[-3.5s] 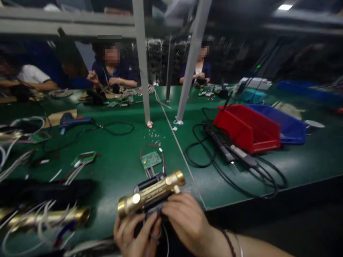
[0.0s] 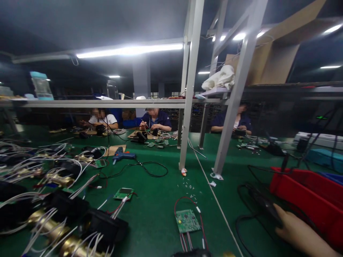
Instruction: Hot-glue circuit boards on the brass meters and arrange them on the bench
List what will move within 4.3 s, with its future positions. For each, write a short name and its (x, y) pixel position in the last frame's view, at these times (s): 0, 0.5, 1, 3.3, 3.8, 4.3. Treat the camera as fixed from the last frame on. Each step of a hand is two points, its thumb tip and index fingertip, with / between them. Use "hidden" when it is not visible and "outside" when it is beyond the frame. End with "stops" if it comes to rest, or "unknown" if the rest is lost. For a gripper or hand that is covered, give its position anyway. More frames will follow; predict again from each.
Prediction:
black electric screwdriver: (313, 245) outside outside hidden hidden outside

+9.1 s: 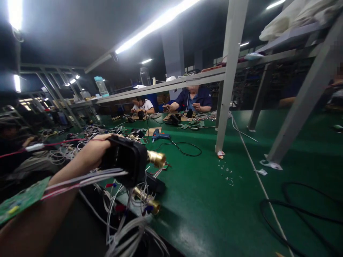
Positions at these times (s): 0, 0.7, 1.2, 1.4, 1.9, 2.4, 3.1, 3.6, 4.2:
brass meter with black housing: (131, 161) (152, 150) (159, 146) stops
blue hot glue gun: (159, 136) (159, 136) (159, 136) (159, 136) (158, 134) (168, 125) (171, 132) stops
green circuit board with wires: (21, 200) hidden hidden hidden (158, 137) (158, 137) (157, 126) stops

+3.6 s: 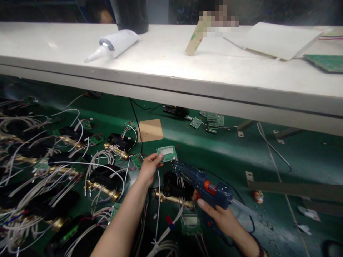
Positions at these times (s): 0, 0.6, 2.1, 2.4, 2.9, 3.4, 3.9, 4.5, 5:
blue hot glue gun: (208, 188) (209, 189) (215, 189) (216, 189) (214, 188) (275, 224) outside outside outside
green circuit board with wires: (191, 223) (191, 223) (191, 223) (191, 223) (191, 223) (191, 223) (194, 222) (200, 236) (200, 238)
left hand: (165, 155)/(164, 157) (165, 156)/(164, 158) (161, 157)/(159, 160) (163, 158)/(159, 161) (160, 157)/(158, 160) (157, 173)/(159, 173) (190, 233)/(185, 210) (200, 240)/(198, 237) (199, 240)/(197, 236)
right hand: (198, 199)/(193, 198) (199, 201)/(193, 196) (205, 199)/(199, 199) (205, 199)/(200, 200) (205, 199)/(199, 195) (265, 252)/outside outside outside outside

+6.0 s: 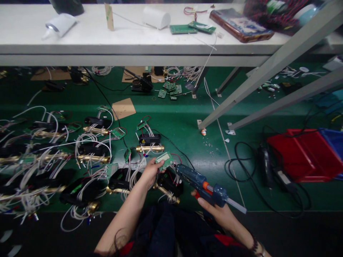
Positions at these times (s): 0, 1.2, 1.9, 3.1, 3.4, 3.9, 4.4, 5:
blue hot glue gun: (205, 188) (203, 179) (142, 120) (131, 116) stops
right hand: (198, 199)/(194, 194) (200, 192)/(195, 185) (149, 123)/(146, 119) unknown

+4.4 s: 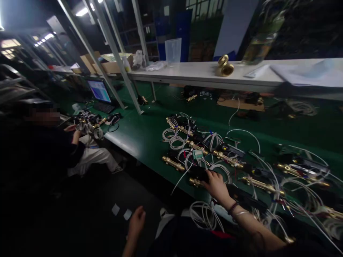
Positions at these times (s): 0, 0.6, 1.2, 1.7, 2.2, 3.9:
brass meter with black housing: (173, 123) (173, 123) (173, 121) (165, 126) (143, 122) hidden
brass meter with black housing: (185, 128) (185, 128) (185, 128) (178, 130) (149, 126) hidden
brass meter with black housing: (198, 143) (198, 143) (198, 143) (190, 142) (157, 134) hidden
brass meter with black housing: (174, 160) (175, 159) (150, 184) (150, 184) (150, 184) hidden
brass meter with black housing: (199, 178) (194, 171) (183, 160) hidden hidden hidden
left hand: (143, 202)/(143, 197) (164, 154)/(171, 151) (182, 121)/(183, 118) (173, 123)/(173, 123) (143, 121)/(144, 121) (165, 133)/(170, 133)
right hand: (205, 181)/(205, 170) (197, 176)/(197, 168) (204, 145)/(212, 148) (195, 139)/(201, 147) (158, 129)/(168, 135) outside

